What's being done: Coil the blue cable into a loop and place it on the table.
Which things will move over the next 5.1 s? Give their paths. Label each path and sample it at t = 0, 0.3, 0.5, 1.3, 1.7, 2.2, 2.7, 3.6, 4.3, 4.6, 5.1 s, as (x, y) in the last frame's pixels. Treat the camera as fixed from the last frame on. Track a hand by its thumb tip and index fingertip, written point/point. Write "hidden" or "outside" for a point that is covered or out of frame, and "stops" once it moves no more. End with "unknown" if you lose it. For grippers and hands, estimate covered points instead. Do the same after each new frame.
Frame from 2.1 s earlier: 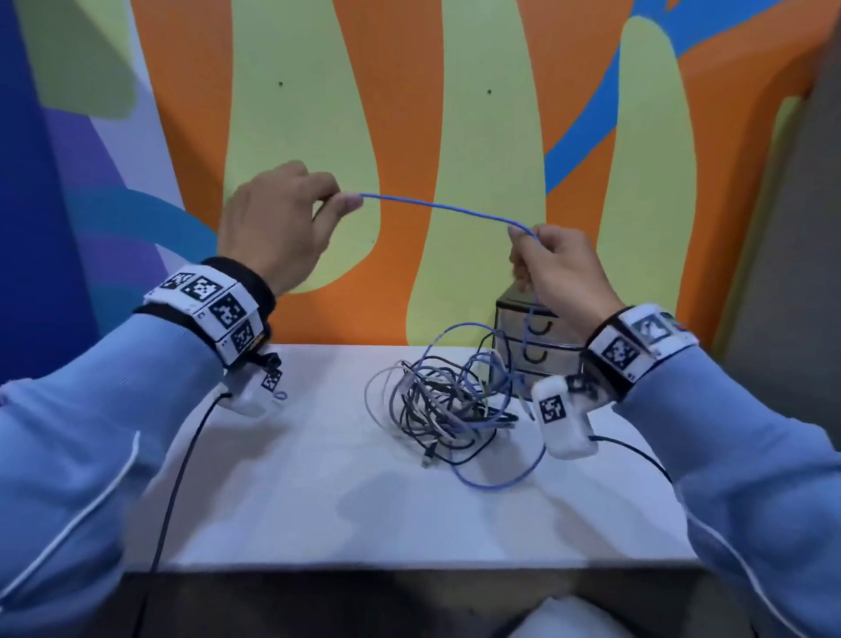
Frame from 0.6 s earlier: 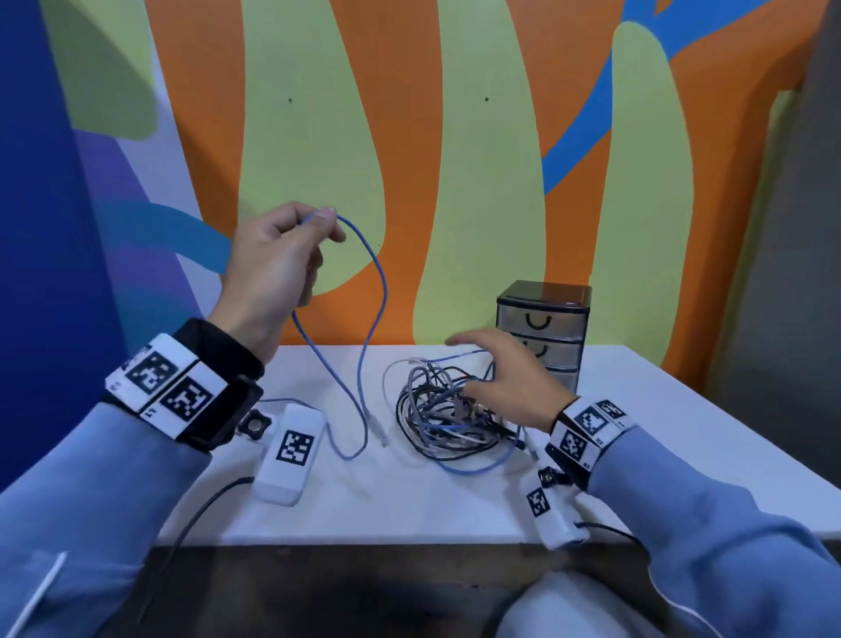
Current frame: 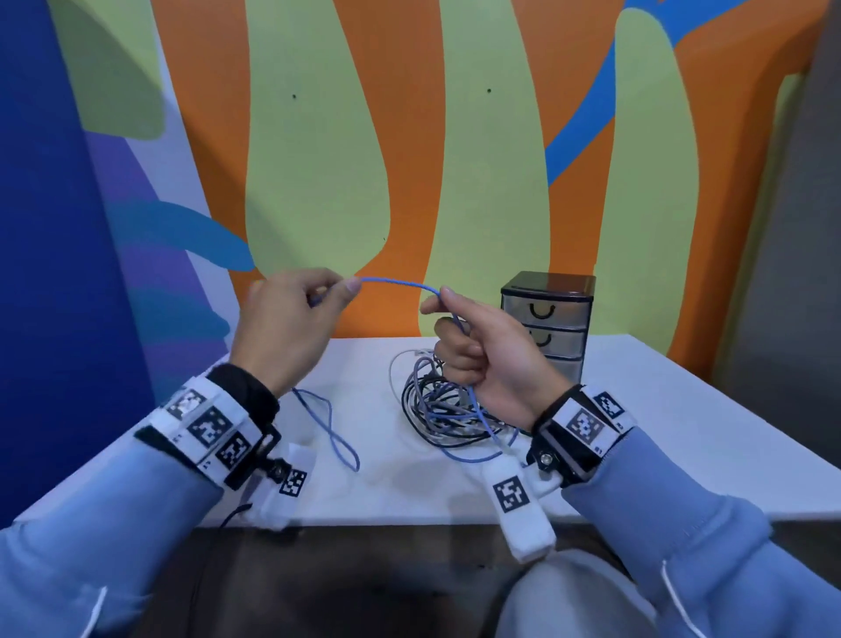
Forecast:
blue network cable: (374, 280) (392, 315) (401, 321) (445, 417) (440, 354) (472, 366) (445, 366) (467, 369) (465, 370) (460, 365) (485, 376)
left hand: (358, 275)/(345, 309) (390, 329)/(384, 359) (395, 333)/(401, 343) (458, 425)/(427, 446) (422, 329)/(392, 345) (437, 394)/(439, 406) (437, 357)/(412, 363) (449, 415)/(431, 432) (449, 418)/(450, 435) (437, 403)/(461, 413) (404, 396)/(420, 398)
right hand: (443, 290)/(424, 312) (433, 330)/(406, 332) (456, 323)/(420, 329) (464, 327)/(441, 318) (447, 343)/(417, 374) (468, 316)/(438, 302) (444, 355)/(414, 368) (460, 361)/(445, 344) (465, 343)/(445, 317) (453, 376)/(441, 375) (481, 360)/(462, 344)

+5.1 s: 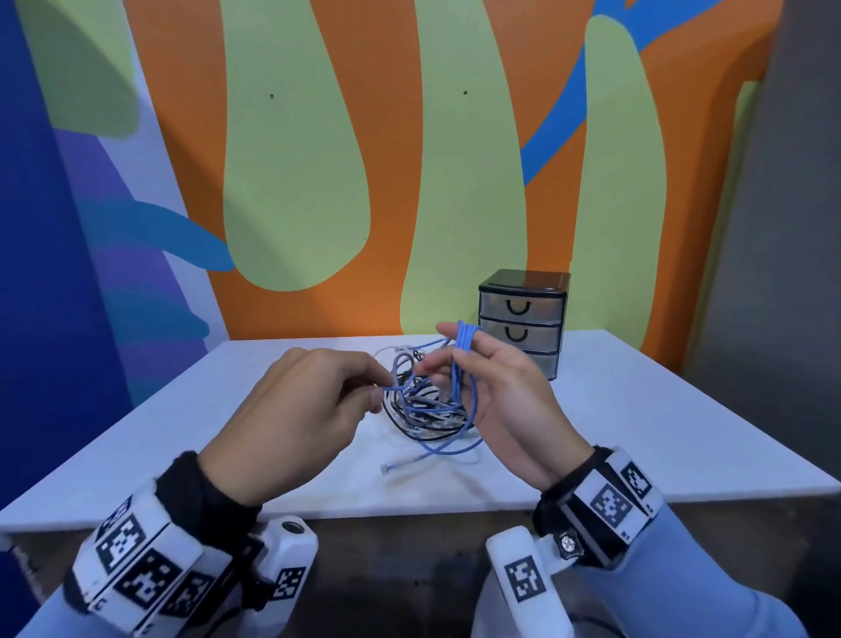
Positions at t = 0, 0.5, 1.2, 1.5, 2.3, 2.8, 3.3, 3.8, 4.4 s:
blue network cable: (459, 368) (421, 377) (402, 391) (405, 384) (456, 350) (421, 378) (426, 403) (418, 400) (428, 438)
left hand: (380, 388)/(395, 390) (386, 393)/(390, 393) (387, 381)/(370, 336) (409, 381)/(374, 334) (342, 359)/(359, 370) (377, 405)/(385, 394) (444, 445)/(405, 377) (373, 412)/(391, 376) (418, 469)/(419, 475)
right hand: (455, 353)/(436, 338) (457, 329)/(470, 365) (428, 362)/(419, 400) (424, 368)/(406, 378) (491, 332)/(480, 363) (453, 358)/(438, 391) (446, 369)/(450, 408) (447, 380)/(432, 407) (453, 398)/(435, 425)

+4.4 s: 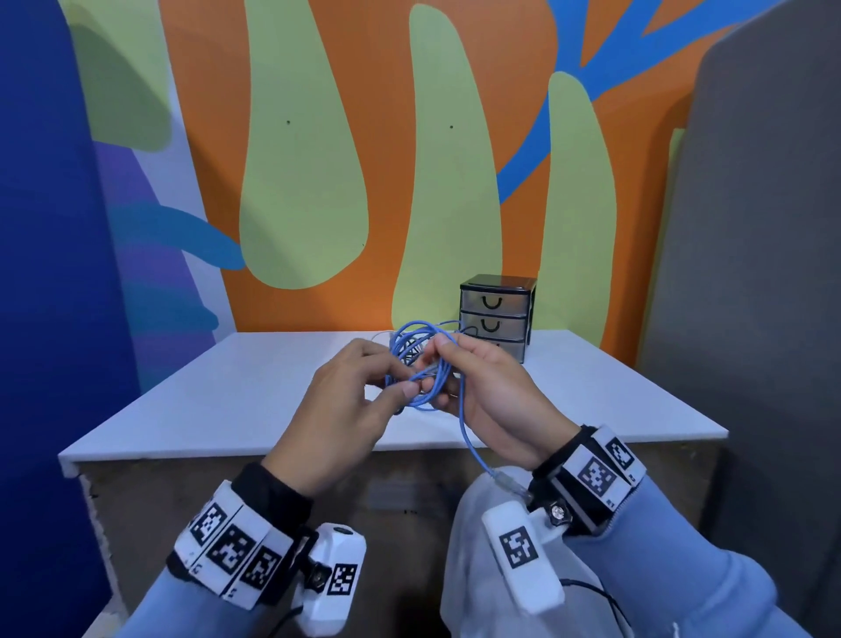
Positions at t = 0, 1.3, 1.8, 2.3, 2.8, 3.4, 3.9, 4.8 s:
blue network cable: (420, 364) (438, 367) (428, 343) (420, 352) (430, 365) (434, 374) (446, 346) (448, 364)
left hand: (414, 384)/(414, 388) (403, 392)/(419, 390) (454, 385)/(455, 374) (438, 367)/(426, 331) (422, 362)/(425, 373) (434, 351)/(435, 343) (458, 380)/(444, 360) (441, 374)/(444, 346)
right hand: (438, 338)/(426, 356) (461, 333)/(429, 334) (438, 329)/(412, 330) (432, 330)/(404, 335) (445, 341)/(434, 346) (433, 344)/(407, 358) (485, 309)/(474, 343) (472, 322)/(467, 362)

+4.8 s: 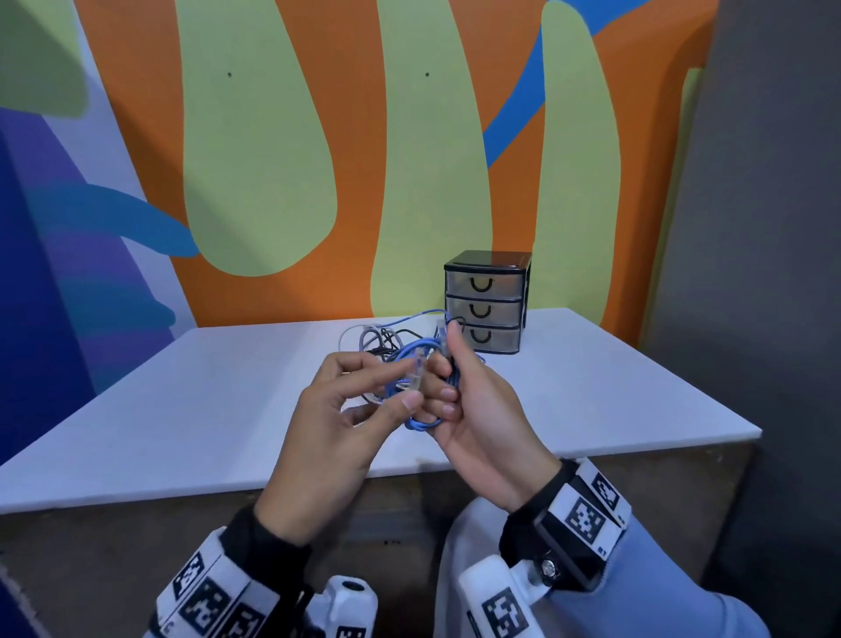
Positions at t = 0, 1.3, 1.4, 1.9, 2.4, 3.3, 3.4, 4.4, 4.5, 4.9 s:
blue network cable: (423, 381) (410, 402) (418, 403) (346, 344) (282, 370) hidden hidden (283, 365) stops
blue network cable: (414, 316) (414, 316) (414, 316) (414, 316) (421, 323) (444, 324) (445, 324) (432, 338) (429, 332) (419, 310)
tangle of black, grey and white cables: (388, 349) (388, 349) (388, 349) (388, 349) (386, 355) (412, 357) (412, 354) (420, 360) (430, 361) (414, 363)
left hand: (414, 397)/(418, 359) (370, 357)/(385, 363) (386, 365)/(392, 363) (319, 338)/(312, 325) (256, 358)/(257, 360) (384, 322)/(382, 325) (395, 314)/(392, 322) (408, 324)/(401, 315) (439, 354)/(411, 350) (409, 313)/(408, 316)
right hand: (453, 324)/(449, 376) (424, 358)/(439, 378) (430, 357)/(437, 373) (401, 294)/(394, 321) (391, 400)/(401, 392) (462, 322)/(462, 329) (458, 316)/(457, 319) (445, 317)/(442, 300) (440, 314)/(438, 299) (433, 317)/(432, 310)

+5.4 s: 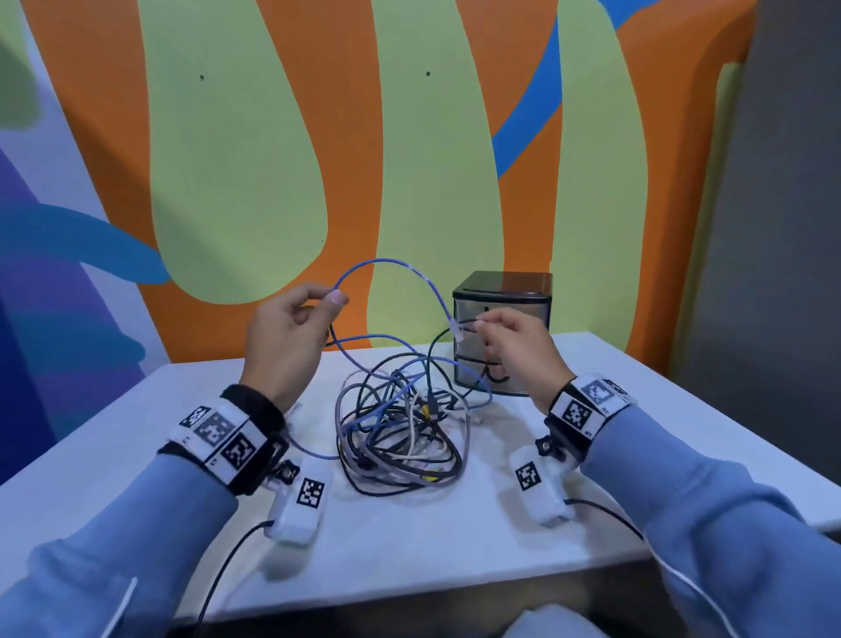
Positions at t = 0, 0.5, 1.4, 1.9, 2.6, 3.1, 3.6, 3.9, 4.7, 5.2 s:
blue network cable: (388, 337) (382, 341) (412, 315) (371, 318) (368, 340) (362, 321) (362, 304) (371, 277) (431, 420) (390, 311)
tangle of black, grey and white cables: (403, 428) (401, 423) (410, 407) (403, 412) (406, 413) (406, 413) (402, 412) (410, 386) (420, 404) (408, 386)
left hand: (336, 293)/(343, 303) (352, 299)/(350, 316) (408, 354)/(402, 357) (278, 290)/(285, 295) (288, 325)/(284, 316) (326, 314)/(341, 326) (245, 264)/(264, 265) (270, 277)/(269, 285) (426, 320)/(432, 311) (329, 255)/(329, 264)
right hand: (481, 323)/(472, 332) (399, 351)/(415, 354) (442, 348)/(435, 342) (430, 356)/(430, 352) (442, 375)/(431, 337) (395, 372)/(361, 347) (398, 352)/(408, 359) (444, 298)/(436, 324) (416, 325)/(413, 352) (416, 344)/(418, 356)

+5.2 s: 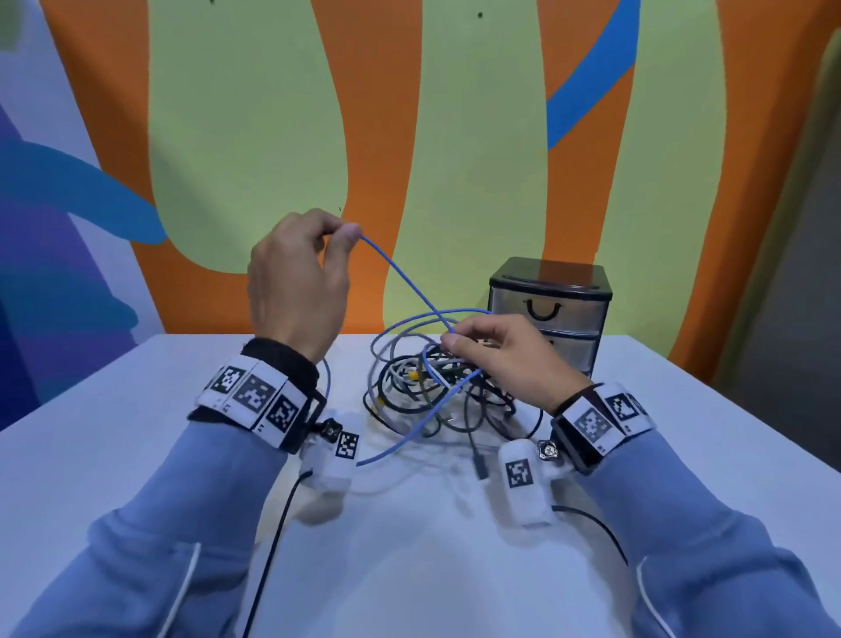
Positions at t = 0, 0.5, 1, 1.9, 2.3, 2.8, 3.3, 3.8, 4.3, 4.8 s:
blue network cable: (420, 296) (458, 295) (482, 283) (457, 287) (424, 296) (424, 257) (401, 296) (426, 300) (391, 314) (408, 270)
tangle of black, grey and white cables: (434, 388) (439, 398) (461, 393) (448, 392) (441, 414) (439, 385) (456, 375) (476, 389) (458, 403) (470, 406)
left hand: (350, 219)/(349, 232) (444, 279)/(418, 258) (470, 354)/(451, 348) (430, 310)/(427, 323) (427, 348)/(426, 359) (364, 229)/(365, 261) (284, 206)/(290, 203) (328, 280)/(311, 268) (257, 198)/(245, 166) (347, 285)/(352, 266)
right hand: (446, 338)/(447, 352) (457, 333)/(453, 351) (474, 320)/(474, 346) (467, 328)/(466, 349) (463, 340)/(464, 369) (484, 335)/(482, 371) (528, 304)/(525, 349) (570, 282)/(542, 310) (529, 309)/(537, 333) (538, 288)/(551, 294)

